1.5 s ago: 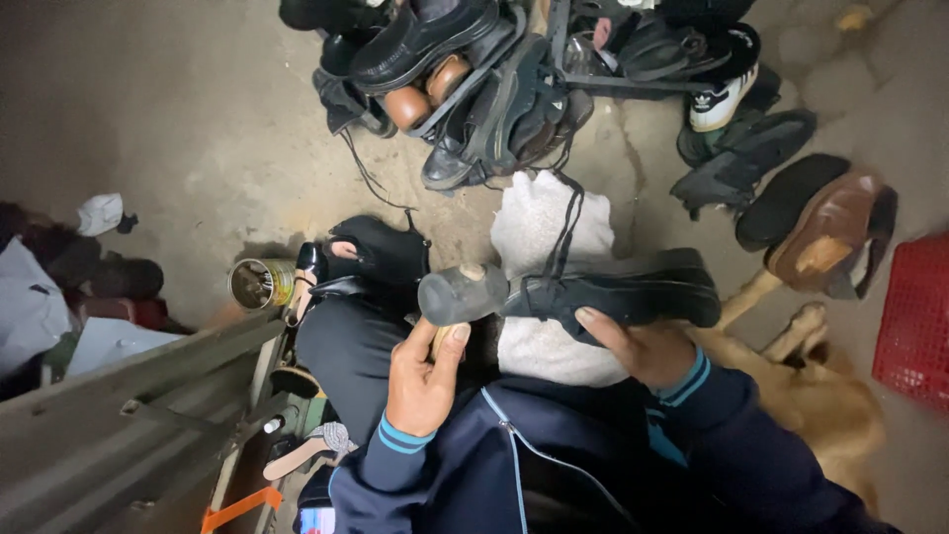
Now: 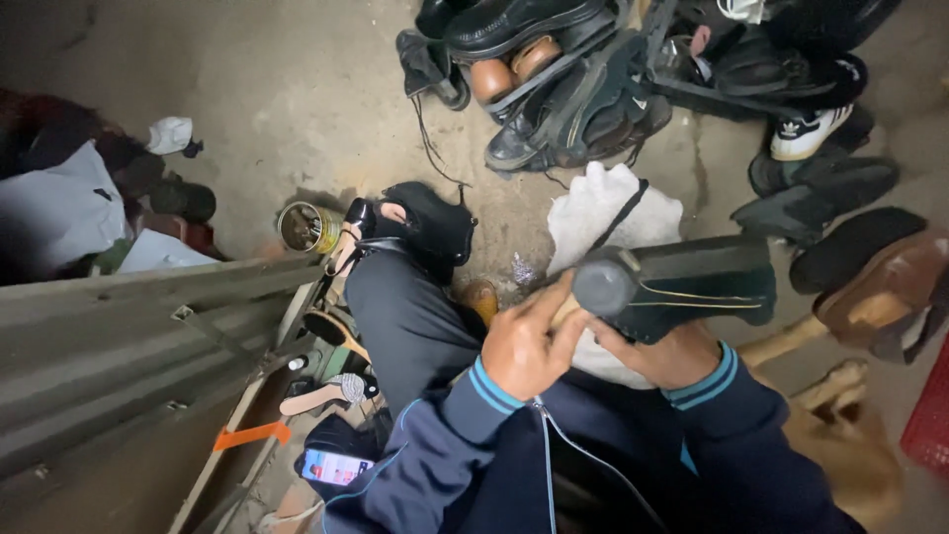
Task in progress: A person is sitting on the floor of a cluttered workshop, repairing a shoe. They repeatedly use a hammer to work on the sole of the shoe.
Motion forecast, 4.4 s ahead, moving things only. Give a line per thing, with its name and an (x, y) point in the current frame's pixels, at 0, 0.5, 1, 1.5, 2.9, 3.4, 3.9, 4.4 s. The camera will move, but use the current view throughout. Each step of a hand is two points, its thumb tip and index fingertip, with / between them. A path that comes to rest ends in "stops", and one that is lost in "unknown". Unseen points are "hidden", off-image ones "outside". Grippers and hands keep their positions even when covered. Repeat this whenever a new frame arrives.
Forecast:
rubber mallet with wooden handle: (596, 291) (488, 294) (410, 350) (468, 387) (403, 283) (383, 305) (418, 270) (434, 268)
black lace-up sneaker with thin stripes: (679, 289) (671, 284) (647, 283) (655, 297) (617, 62) (608, 69) stops
white Adidas sneaker: (808, 131) (808, 131) (808, 131) (808, 131) (808, 131) (808, 131) (788, 137) (813, 159)
left hand: (584, 310)/(573, 274) (494, 319)/(490, 301) (424, 376)/(434, 385) (476, 420)/(483, 391) (412, 298)/(419, 306) (390, 315)/(401, 322) (424, 282)/(433, 307) (438, 282)/(438, 296)
right hand: (587, 336)/(601, 294) (573, 312)/(596, 276) (559, 314)/(578, 281) (592, 342)/(598, 299) (568, 102)/(589, 58) (724, 187)/(732, 189) (769, 164)/(823, 133) (802, 211)/(827, 196)

